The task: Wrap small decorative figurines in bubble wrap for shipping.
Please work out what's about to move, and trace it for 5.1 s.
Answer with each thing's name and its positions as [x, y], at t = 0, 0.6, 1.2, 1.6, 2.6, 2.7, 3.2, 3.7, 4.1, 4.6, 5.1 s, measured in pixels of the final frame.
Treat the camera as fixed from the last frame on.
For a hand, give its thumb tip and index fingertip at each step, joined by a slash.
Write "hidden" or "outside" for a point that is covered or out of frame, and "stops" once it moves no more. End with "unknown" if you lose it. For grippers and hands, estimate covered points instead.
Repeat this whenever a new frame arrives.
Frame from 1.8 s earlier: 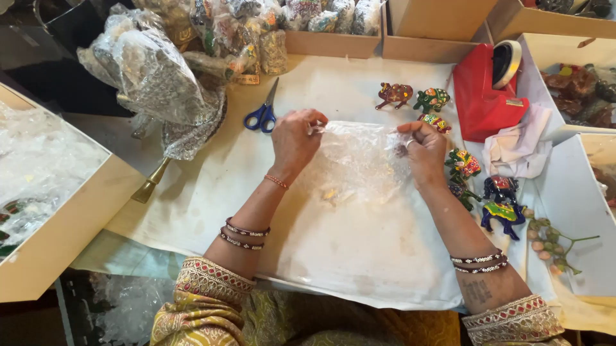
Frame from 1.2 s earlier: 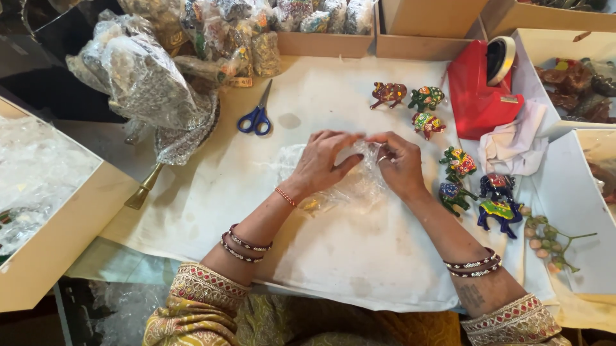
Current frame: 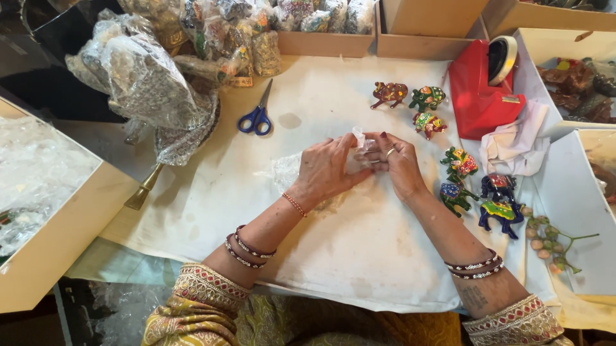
clear bubble wrap sheet: [322, 175] [319, 171] [317, 168] [315, 168] [311, 162] [311, 160] [310, 160] [319, 165] [329, 163] [315, 144] [308, 136]
blue-handled scissors: [259, 112] [259, 112] [267, 107] [280, 90] [350, 125] [356, 128] [368, 126] [372, 133] [381, 125] [367, 129] [350, 147]
left hand: [370, 171]/[353, 147] [347, 161]/[352, 148] [275, 123]/[255, 102] [289, 108]/[272, 88] [351, 138]/[341, 131] [351, 138]/[347, 135] [356, 142]/[357, 124] [359, 149]/[363, 128] [327, 124]/[324, 107] [309, 109]/[311, 105] [311, 111]/[308, 101]
right hand: [382, 133]/[363, 138] [364, 150]/[363, 141] [364, 151]/[365, 147] [364, 153]/[364, 148] [359, 151]/[362, 150] [357, 153]/[359, 148] [359, 152]/[371, 134] [362, 154]/[371, 126] [365, 145]/[381, 114] [370, 156]/[364, 129] [354, 170]/[352, 151]

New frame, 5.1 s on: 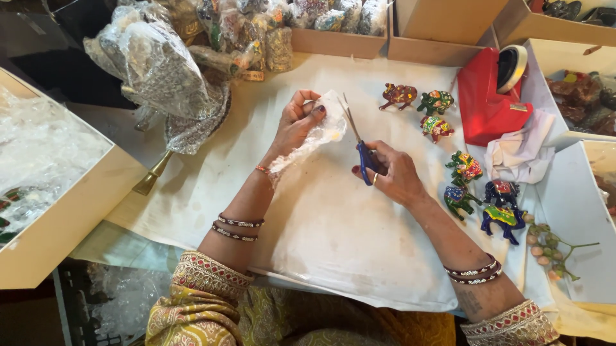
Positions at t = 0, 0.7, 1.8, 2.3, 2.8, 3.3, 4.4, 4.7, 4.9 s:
clear bubble wrap sheet: [319, 134] [320, 140] [327, 172] [332, 165] [339, 160] [345, 132] [350, 131] [365, 121] [351, 118]
left hand: [323, 108]/[321, 98] [328, 121]/[325, 116] [349, 146]/[348, 139] [345, 126]/[340, 119] [356, 133]/[352, 124] [377, 173]/[375, 133] [329, 106]/[339, 111] [335, 115]/[338, 103] [374, 170]/[383, 140]
right hand: [362, 170]/[361, 151] [360, 175]/[357, 151] [377, 162]/[384, 155] [379, 161]/[382, 156] [366, 161]/[366, 159] [387, 139]/[383, 143] [392, 131]/[394, 137] [384, 146]/[377, 134] [377, 146]/[372, 134]

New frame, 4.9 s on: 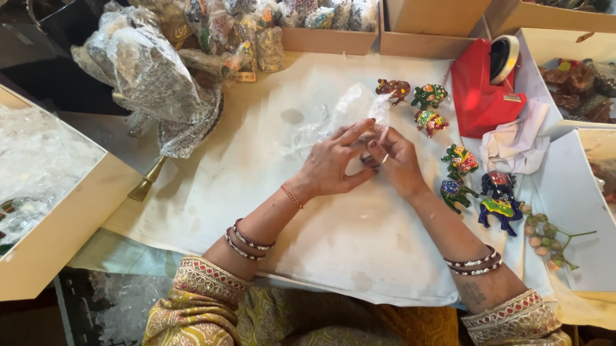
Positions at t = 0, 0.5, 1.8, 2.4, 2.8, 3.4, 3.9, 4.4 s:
clear bubble wrap sheet: [345, 115] [352, 146] [337, 142] [357, 208] [356, 190] [359, 180] [356, 180] [352, 184]
left hand: [369, 167]/[377, 137] [349, 132]/[331, 95] [293, 93]/[299, 105] [361, 137]/[358, 141] [344, 132]/[340, 137] [345, 127]/[340, 129] [332, 114]/[333, 123] [351, 134]/[347, 129]
right hand: [371, 143]/[366, 130] [377, 155]/[370, 156] [401, 123]/[395, 135] [363, 151]/[366, 140] [379, 135]/[375, 145] [388, 129]/[384, 140] [378, 136]/[373, 145] [367, 147]/[368, 149]

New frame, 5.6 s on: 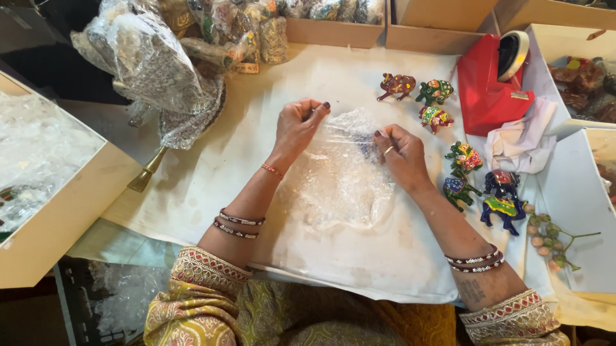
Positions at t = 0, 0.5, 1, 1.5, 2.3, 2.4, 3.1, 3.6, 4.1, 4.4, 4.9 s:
clear bubble wrap sheet: [345, 171] [353, 164] [341, 157] [351, 138] [349, 131] [349, 131] [379, 111] [375, 91] [374, 117] [376, 117] [370, 121]
left hand: [329, 106]/[327, 117] [343, 124]/[342, 125] [319, 97]/[321, 118] [313, 92]/[317, 95] [317, 100]/[316, 108] [316, 99]/[314, 108] [335, 124]/[329, 118] [328, 105]/[327, 98] [341, 115]/[331, 92] [347, 120]/[345, 96] [356, 142]/[354, 133]
right hand: [377, 134]/[376, 143] [390, 124]/[386, 133] [376, 139]/[374, 137] [408, 117]/[405, 122] [403, 117]/[397, 127] [406, 116]/[399, 128] [442, 110]/[428, 118] [428, 112]/[440, 103] [351, 163]/[368, 129] [377, 136]/[380, 130] [369, 144]/[374, 130]

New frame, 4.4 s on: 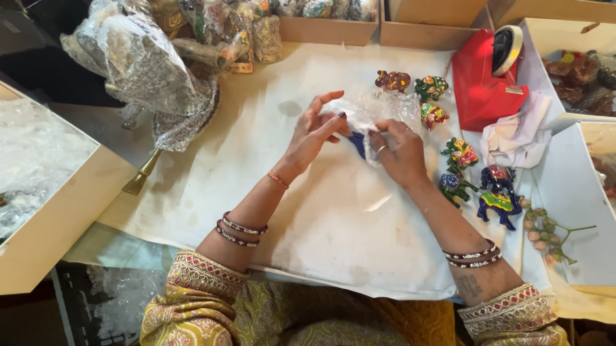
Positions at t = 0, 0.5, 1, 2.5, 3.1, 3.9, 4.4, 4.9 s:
clear bubble wrap sheet: [371, 115] [365, 120] [357, 122] [342, 131] [339, 133] [322, 116] [326, 117] [344, 136]
blue-handled scissors: [356, 139] [356, 139] [356, 139] [356, 139] [356, 139] [357, 143] [362, 117] [355, 132]
left hand: [342, 119]/[340, 95] [352, 141]/[349, 132] [354, 132]/[345, 124] [336, 132]/[332, 116] [335, 119]/[336, 122] [327, 110]/[322, 105] [322, 104]/[323, 108] [354, 129]/[353, 131]
right hand: [373, 135]/[376, 128] [365, 142]/[369, 128] [360, 145]/[368, 132] [379, 133]/[384, 123] [385, 131]/[383, 123] [366, 163]/[371, 139] [373, 137]/[377, 124] [365, 157]/[370, 128]

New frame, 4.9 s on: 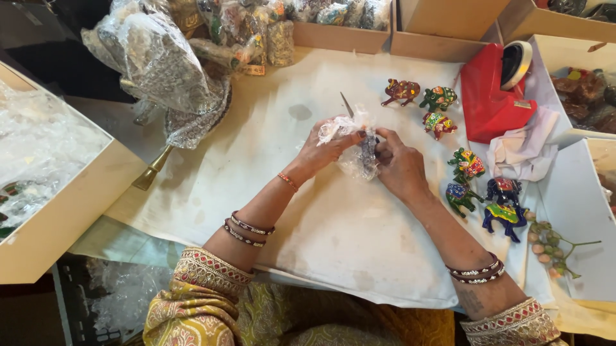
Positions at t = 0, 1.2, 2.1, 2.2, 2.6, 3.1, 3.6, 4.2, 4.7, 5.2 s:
clear bubble wrap sheet: [351, 139] [317, 122] [318, 126] [317, 126] [316, 125] [318, 127] [329, 132] [329, 139] [317, 134] [315, 137]
blue-handled scissors: [363, 136] [365, 144] [359, 148] stops
left hand: [362, 133]/[360, 134] [330, 109]/[322, 114] [317, 92]/[320, 101] [318, 93]/[320, 103] [320, 92]/[320, 103] [316, 93]/[319, 105] [327, 106]/[327, 110] [331, 116]/[331, 119] [318, 94]/[324, 98] [319, 105]/[321, 103]
right hand: [372, 160]/[377, 132] [370, 160]/[358, 152] [369, 171]/[357, 157] [370, 171]/[356, 158] [374, 175]/[355, 158] [371, 174]/[355, 157] [367, 172]/[355, 157] [366, 167]/[357, 153] [369, 171]/[356, 155] [367, 173]/[355, 157]

